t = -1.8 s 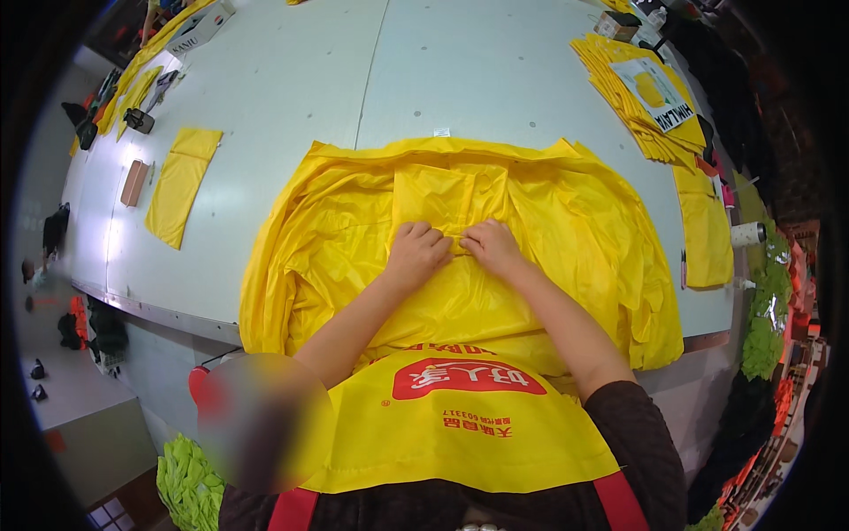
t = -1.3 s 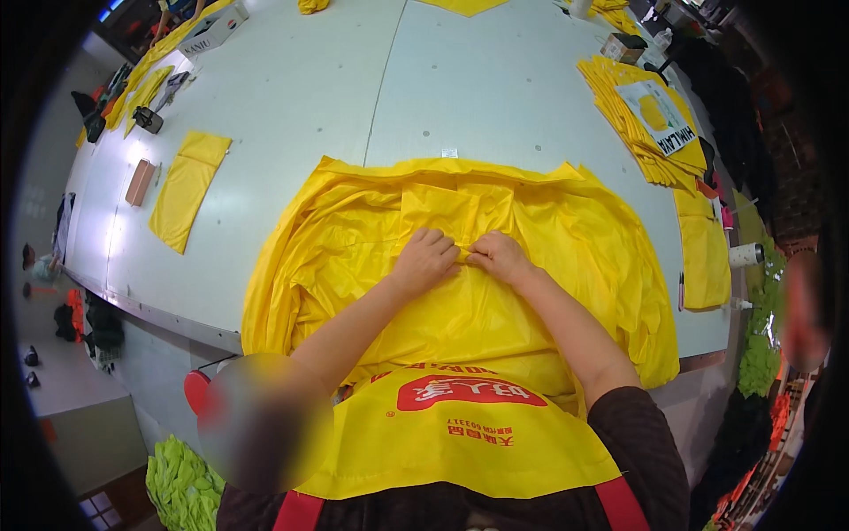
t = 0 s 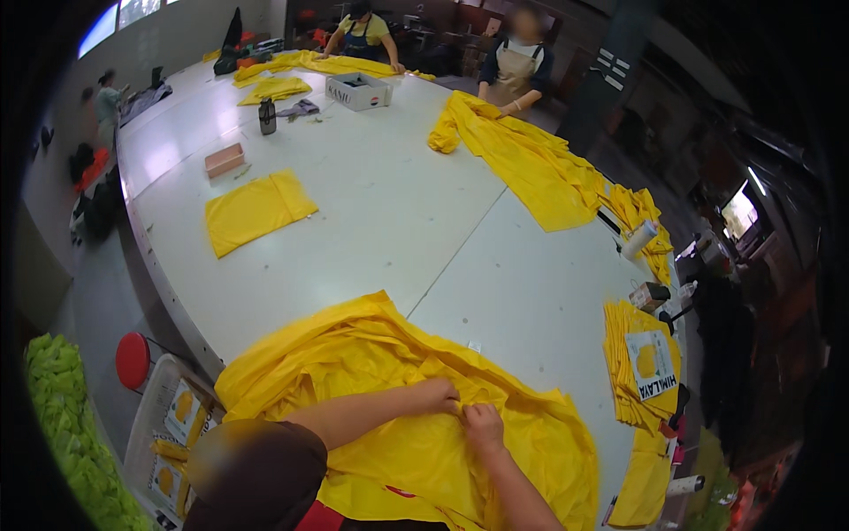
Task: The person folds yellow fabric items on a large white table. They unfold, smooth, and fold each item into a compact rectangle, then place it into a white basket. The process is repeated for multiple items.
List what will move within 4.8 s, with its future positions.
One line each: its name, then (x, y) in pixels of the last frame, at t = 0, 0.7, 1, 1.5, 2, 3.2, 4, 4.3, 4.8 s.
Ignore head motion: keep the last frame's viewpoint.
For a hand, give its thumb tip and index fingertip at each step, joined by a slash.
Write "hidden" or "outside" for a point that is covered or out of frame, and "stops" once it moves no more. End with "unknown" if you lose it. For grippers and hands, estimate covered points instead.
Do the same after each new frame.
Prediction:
yellow raincoat jacket: (418, 431) (428, 429) (425, 428) (420, 422) (431, 419) (422, 415) (426, 415) (422, 409) (431, 411)
left hand: (452, 410)/(453, 402) (463, 397)/(464, 392) (464, 390)/(464, 386) (468, 381)/(463, 373) (457, 353)/(463, 347) (441, 343)/(445, 340) (446, 349)/(447, 343) (459, 348)/(466, 342) (463, 372)/(467, 365)
right hand: (462, 414)/(465, 410) (469, 403)/(472, 398) (473, 390)/(472, 384) (470, 385)/(475, 372) (470, 378)/(475, 371) (456, 369)/(465, 360) (460, 369)/(469, 362) (466, 365)/(471, 360) (486, 353)/(490, 348)

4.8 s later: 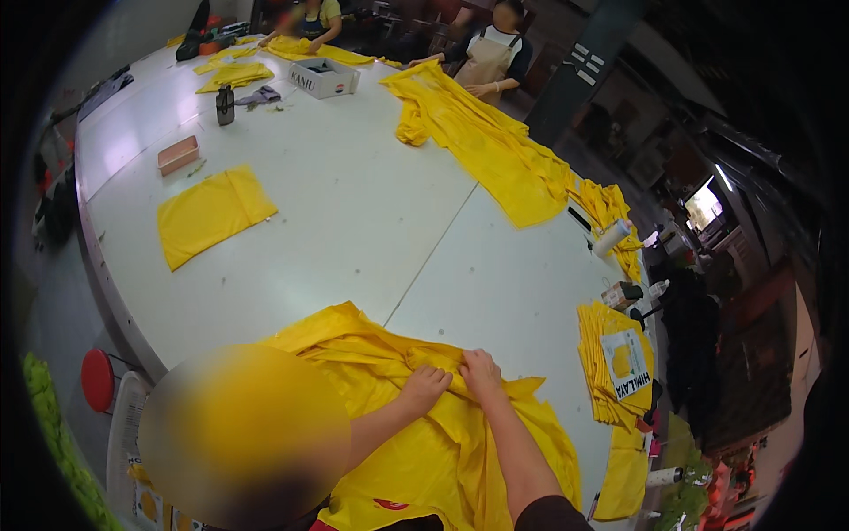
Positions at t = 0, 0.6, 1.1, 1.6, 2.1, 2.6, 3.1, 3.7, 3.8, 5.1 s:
yellow raincoat jacket: (411, 427) (387, 436) (394, 429) (409, 432) (412, 435) (420, 439) (425, 444) (425, 444) (426, 444) (484, 483)
left hand: (442, 386)/(446, 379) (440, 387)/(445, 380) (446, 370)/(446, 365) (445, 365)/(438, 359) (475, 395)/(489, 387) (490, 392)/(486, 383) (497, 385)/(497, 377) stops
right hand: (464, 365)/(468, 359) (459, 350)/(462, 350) (437, 346)/(440, 342) (495, 364)/(496, 365) (493, 373)/(495, 372) (506, 366)/(504, 362) (505, 385)/(507, 383) (503, 386)/(505, 380) (504, 386)/(505, 380) (684, 526)/(706, 497)

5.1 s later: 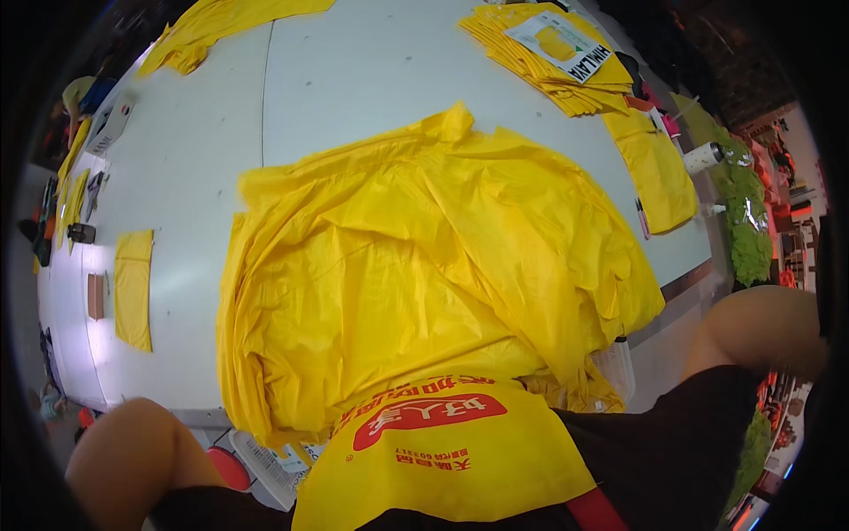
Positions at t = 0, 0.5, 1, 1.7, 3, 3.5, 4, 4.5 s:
yellow raincoat jacket: (431, 272) (431, 272) (431, 272) (377, 269) (345, 301) (347, 304) (350, 296) (344, 300)
small thread snips: (642, 219) (642, 219) (642, 219) (655, 203) (249, 204) (251, 233) (264, 223) (276, 213)

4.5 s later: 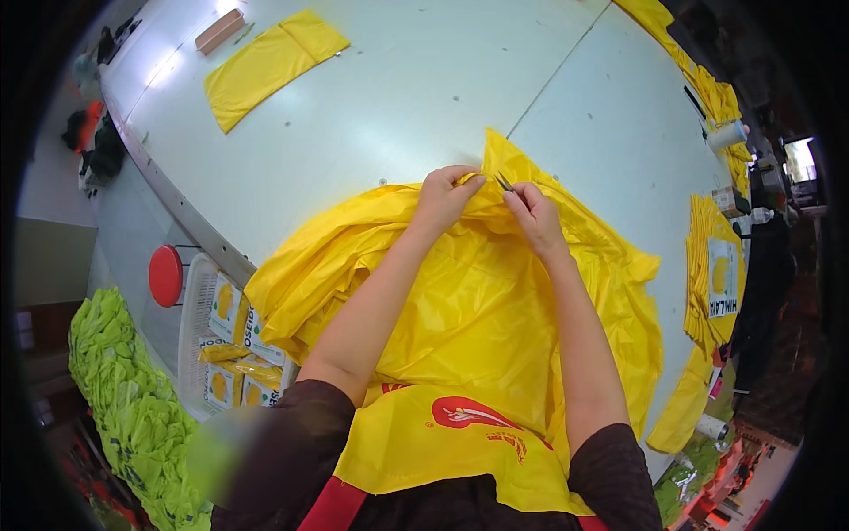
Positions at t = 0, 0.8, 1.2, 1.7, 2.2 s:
yellow raincoat jacket: (464, 295) (468, 295) (483, 290) (513, 313) (528, 324)
small thread snips: (507, 185) (491, 185) (507, 179) (654, 319) (633, 289)
left hand: (481, 180)/(477, 175) (475, 178)/(476, 178) (459, 170)/(456, 171) (631, 247)/(637, 228) (633, 274)/(628, 267)
right hand: (506, 196)/(510, 196) (490, 188)/(494, 188) (517, 186)/(516, 188) (655, 319)/(654, 323) (635, 293)/(634, 294)

